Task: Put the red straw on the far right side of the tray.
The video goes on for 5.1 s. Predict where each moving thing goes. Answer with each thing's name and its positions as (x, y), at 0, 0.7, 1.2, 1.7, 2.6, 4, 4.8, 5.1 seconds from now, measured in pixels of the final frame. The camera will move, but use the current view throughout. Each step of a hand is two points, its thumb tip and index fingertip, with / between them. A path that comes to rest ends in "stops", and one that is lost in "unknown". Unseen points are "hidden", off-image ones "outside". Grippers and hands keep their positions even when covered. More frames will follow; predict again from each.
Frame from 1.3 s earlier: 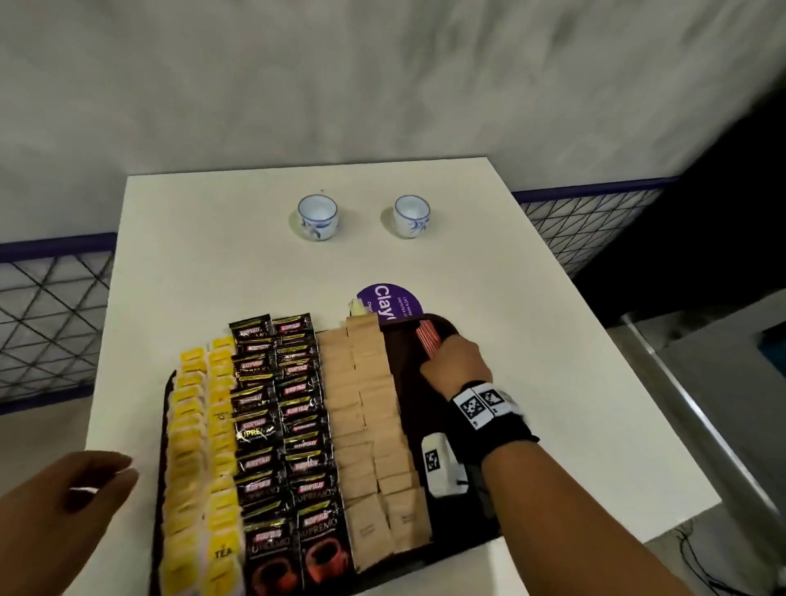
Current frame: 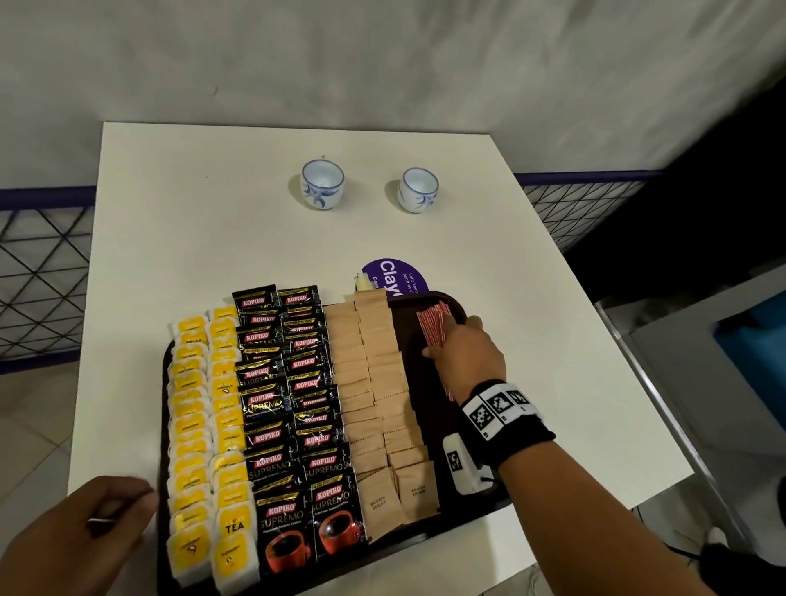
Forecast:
left hand: (158, 511)/(148, 492) (137, 513)/(138, 499) (140, 514)/(140, 499) (143, 520)/(139, 507) (140, 516)/(137, 504) (155, 514)/(144, 500) (158, 511)/(148, 501) (153, 507)/(143, 499)
right hand: (426, 347)/(447, 325) (432, 343)/(429, 315) (447, 408)/(412, 373) (437, 402)/(417, 371) (405, 351)/(394, 315) (418, 360)/(411, 332) (439, 405)/(413, 360) (438, 381)/(426, 341)

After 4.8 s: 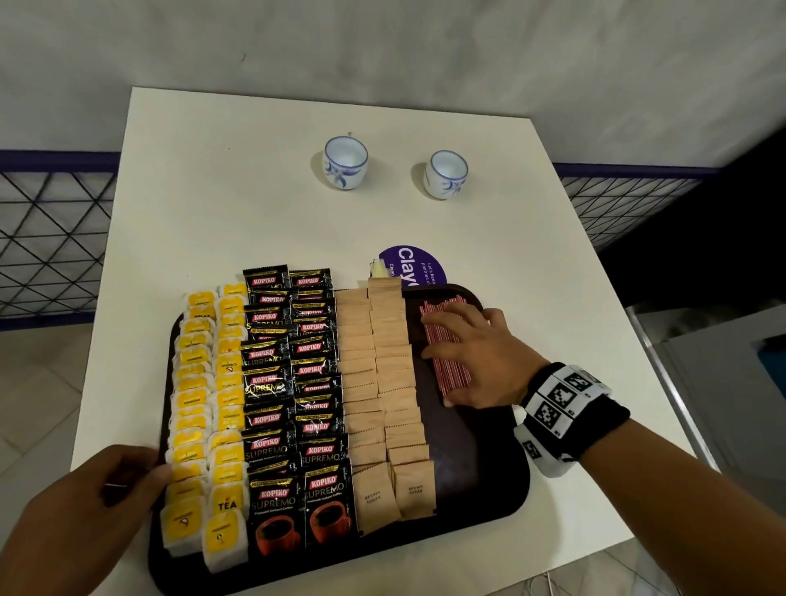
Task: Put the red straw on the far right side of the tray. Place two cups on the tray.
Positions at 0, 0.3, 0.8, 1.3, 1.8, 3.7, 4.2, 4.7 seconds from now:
bunch of red straws: (451, 348) (453, 342) (479, 294) stops
dark brown tray of sachets: (335, 420) (335, 420) (343, 411) (374, 367) (377, 356) (381, 350) stops
left hand: (156, 481)/(149, 468) (152, 476)/(145, 466) (160, 484)/(168, 462) (210, 419)/(222, 406) (206, 409)/(215, 390) unknown
right hand: (445, 404)/(423, 354) (446, 380)/(439, 336) (507, 412)/(499, 397) (525, 367)/(514, 355) (526, 358)/(517, 349) unknown

